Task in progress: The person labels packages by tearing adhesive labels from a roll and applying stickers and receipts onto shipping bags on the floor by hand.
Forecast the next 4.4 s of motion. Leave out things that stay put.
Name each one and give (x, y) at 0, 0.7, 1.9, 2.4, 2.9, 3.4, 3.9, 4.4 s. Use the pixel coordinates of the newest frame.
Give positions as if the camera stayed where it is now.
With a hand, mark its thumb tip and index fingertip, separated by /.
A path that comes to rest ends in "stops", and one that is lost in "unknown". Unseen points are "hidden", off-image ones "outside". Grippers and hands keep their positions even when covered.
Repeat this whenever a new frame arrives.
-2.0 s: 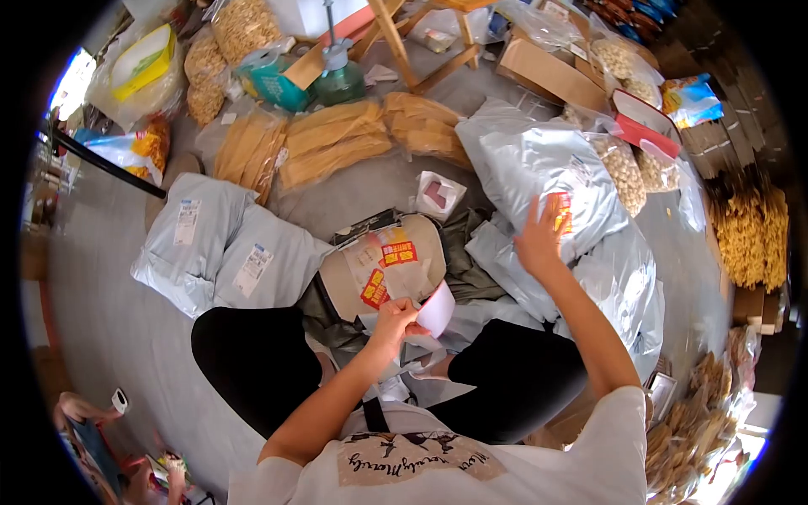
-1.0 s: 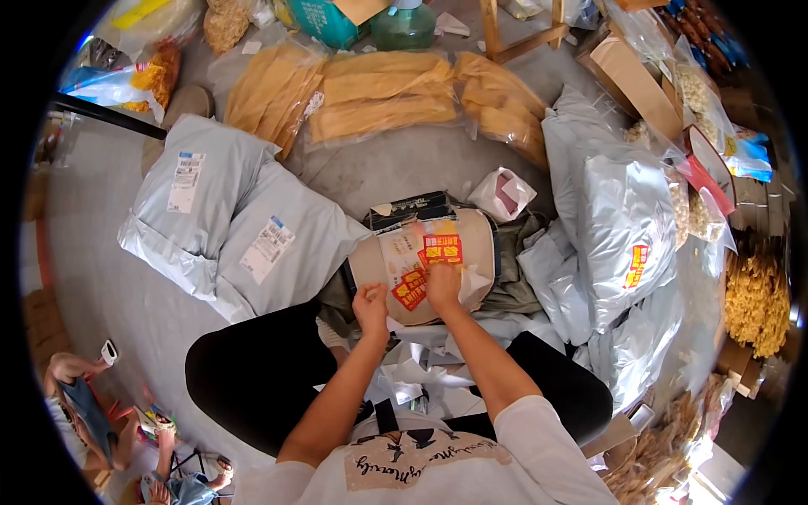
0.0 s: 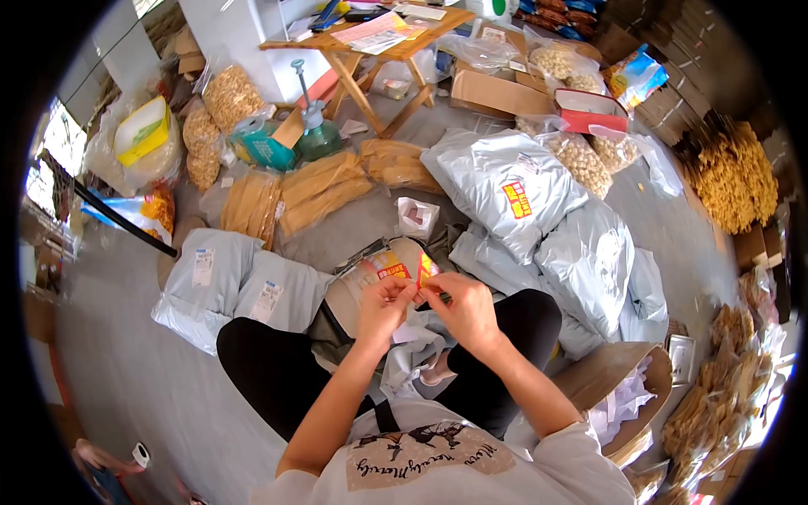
red and yellow sticker: (425, 273) (468, 295) (575, 296) (593, 253) stops
red and yellow sticker: hidden hidden hidden hidden hidden hidden (378, 252) (381, 273)
white sticker backing paper: hidden hidden (506, 282) (482, 279) (525, 287) (567, 288) (466, 245) hidden
left hand: (414, 285)/(416, 291) (461, 295)/(464, 293) (473, 286)/(481, 289) (460, 281)/(468, 279) (510, 279)/(514, 280) (563, 282)/(570, 275) (458, 250)/(458, 238) (363, 322)/(357, 312)
right hand: (430, 293)/(433, 286) (479, 294)/(482, 292) (601, 300)/(593, 301) (593, 278)/(594, 268) (571, 262)/(583, 247) (583, 287)/(574, 272) (474, 241)/(456, 227) (386, 278)/(389, 276)

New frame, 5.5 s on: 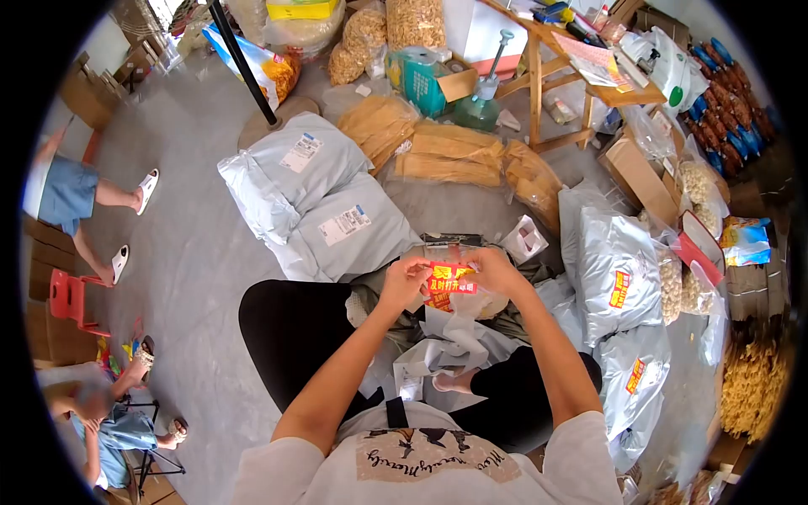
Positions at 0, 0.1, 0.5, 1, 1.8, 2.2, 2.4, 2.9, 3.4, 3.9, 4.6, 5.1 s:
red and yellow sticker: (451, 279) (456, 290) (427, 288) (399, 298) (370, 285) (312, 203) (301, 250) (308, 254) (314, 259) stops
red and yellow sticker: hidden hidden hidden hidden hidden hidden hidden hidden (428, 276) (442, 284) (439, 294) (442, 285)
white sticker backing paper: hidden hidden hidden hidden (362, 280) (366, 304) (371, 318) (382, 310) (394, 301) hidden hidden hidden
left hand: (429, 268)/(431, 264) (429, 279)/(431, 277) (415, 295)/(419, 298) (395, 290)/(402, 292) (350, 286)/(356, 289) (352, 317)/(358, 319) (361, 315)/(366, 317) (371, 311)/(377, 311) (386, 304)/(388, 306) (404, 288)/(403, 285) (408, 295)/(411, 292) (411, 284)/(409, 278)
right hand: (465, 281)/(464, 267) (470, 288)/(467, 272) (430, 297)/(431, 290) (403, 299)/(406, 294) (376, 276)/(377, 278) (319, 222)/(321, 217) (314, 264)/(314, 260) (316, 269)/(305, 253) (381, 304)/(379, 294) (444, 282)/(445, 274) (442, 292)/(443, 282) (446, 282)/(449, 279)

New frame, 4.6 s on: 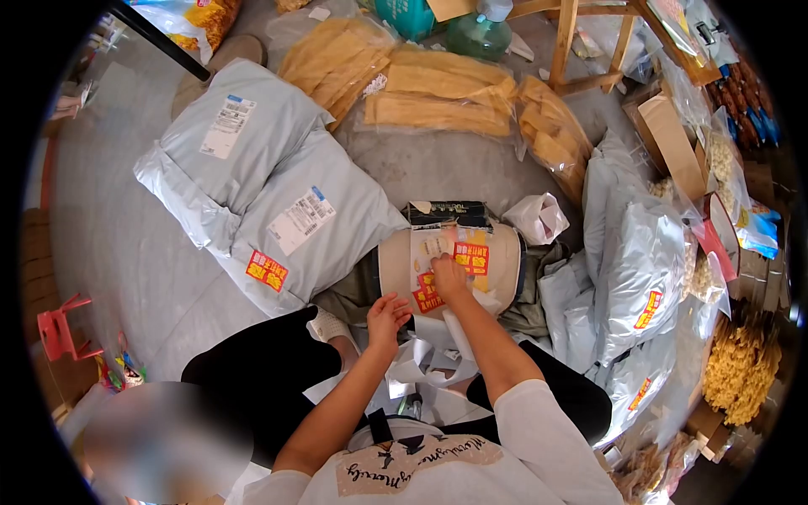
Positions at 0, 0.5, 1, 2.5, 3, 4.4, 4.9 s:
red and yellow sticker: (431, 285) (435, 286) (419, 343) (274, 303) (146, 188) (198, 198) (198, 198)
white sticker backing paper: hidden hidden hidden (277, 323) (317, 327) (468, 341) (618, 344)
left hand: (392, 301)/(396, 294) (395, 297)/(392, 286) (389, 318)/(389, 311) (270, 334)/(276, 336) (312, 333)/(317, 331) (383, 356)/(386, 339) (397, 336)/(384, 317)
right hand: (435, 279)/(436, 266) (440, 280)/(444, 273) (423, 332)/(420, 317) (280, 280)/(279, 280) (169, 206)/(163, 193) (473, 327)/(471, 330) (630, 329)/(626, 322)

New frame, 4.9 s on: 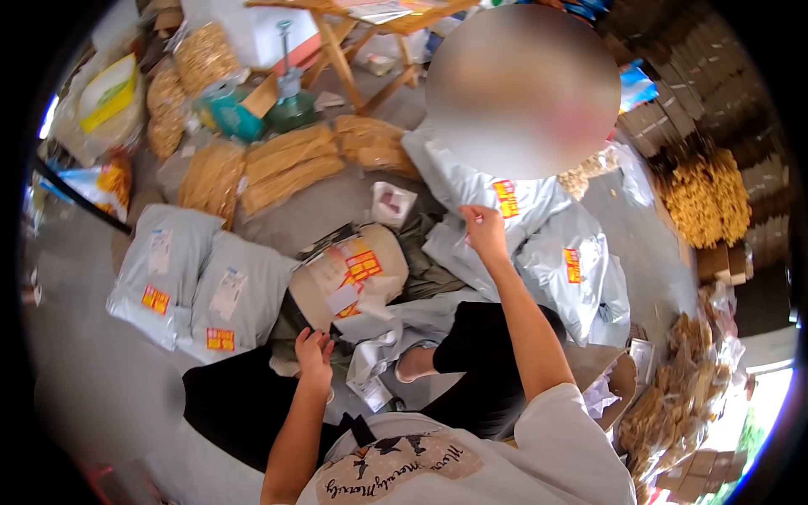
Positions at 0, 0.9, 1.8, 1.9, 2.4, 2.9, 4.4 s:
large grey shipping bag: (505, 196) (499, 182) (129, 205) (97, 230) (129, 276) (132, 264) (132, 264)
large grey shipping bag: (563, 263) (564, 263) (338, 194) (248, 218) (205, 299) (208, 291) (214, 285)
red and yellow sticker: (506, 198) (505, 199) (135, 202) (91, 230) (133, 304) (123, 299) (123, 299)
red and yellow sticker: (572, 265) (566, 264) (327, 177) (230, 193) (183, 313) stops
left hand: (318, 333)/(307, 328) (484, 212)/(474, 218) (84, 225)/(85, 223) (68, 274)/(69, 270) (135, 339)/(139, 338) (122, 315)/(104, 315) (340, 316)/(324, 302)
right hand: (468, 211)/(465, 212) (588, 294)/(580, 299) (427, 224)/(398, 225) (297, 233)/(288, 234) (216, 326)/(226, 335) (233, 363)/(257, 358) (350, 299)/(346, 290)

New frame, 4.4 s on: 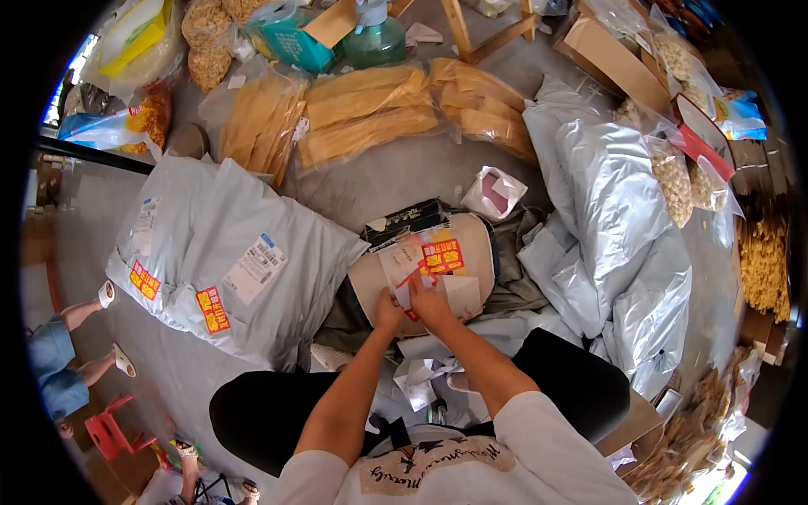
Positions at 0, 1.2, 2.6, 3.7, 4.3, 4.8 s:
red and yellow sticker: (417, 283) (485, 396) (437, 417) (632, 225) (633, 231) (650, 256)
red and yellow sticker: (407, 307) (423, 398) (430, 427) (503, 353) (590, 341) (651, 361)
white sticker backing paper: hidden hidden hidden hidden (620, 298) (670, 379)
left hand: (402, 307)/(387, 285) (420, 374)/(434, 358) (444, 400)/(446, 389) (515, 314)/(513, 307) (613, 312)/(610, 311) (672, 340)/(672, 335)
right hand: (419, 296)/(416, 284) (502, 386)/(504, 373) (458, 411)/(461, 407) (626, 240)/(631, 238) (621, 258)/(628, 245) (673, 369)/(674, 359)

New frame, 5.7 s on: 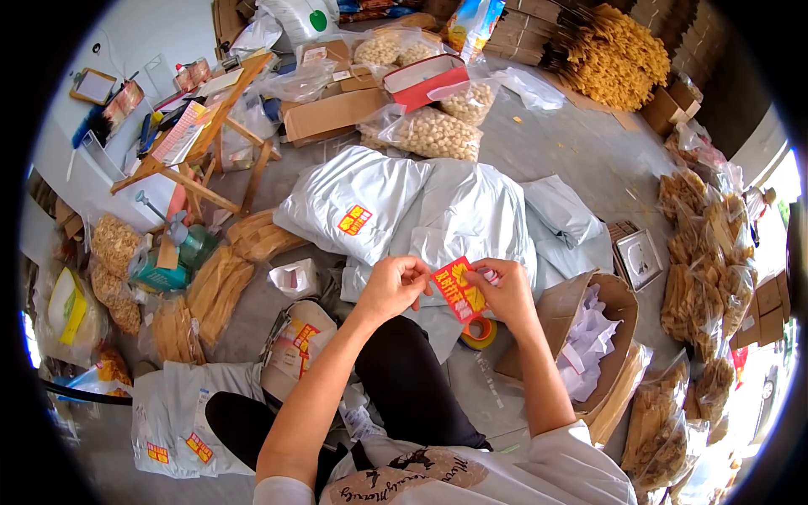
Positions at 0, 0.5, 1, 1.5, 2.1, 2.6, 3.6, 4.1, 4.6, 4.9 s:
red and yellow sticker: (460, 289) (436, 286) (428, 270) (434, 286) (433, 283) (450, 268) (481, 256) stops
white sticker backing paper: (490, 276) (450, 291) (461, 300) (445, 299) (457, 293) (471, 305) hidden hidden hidden hidden
white sticker backing paper: hidden hidden hidden hidden hidden (420, 265) (409, 267) (417, 281) (481, 282) (502, 282)
left hand: (428, 275)/(430, 279) (431, 279)/(431, 282) (428, 280)/(433, 283) (430, 284)/(429, 283) (428, 283)/(429, 286) (398, 271)/(403, 273) (395, 266)/(397, 270) (409, 270)/(413, 272) (343, 255)/(332, 254) (367, 235)/(349, 243)
right hand: (471, 273)/(475, 266) (439, 285)/(440, 278) (445, 284)/(442, 285) (440, 293)/(442, 282) (438, 287)/(440, 285) (470, 275)/(462, 282) (474, 262)/(483, 253) (399, 291)/(397, 266) (494, 275)/(485, 285) (503, 261)/(501, 265)

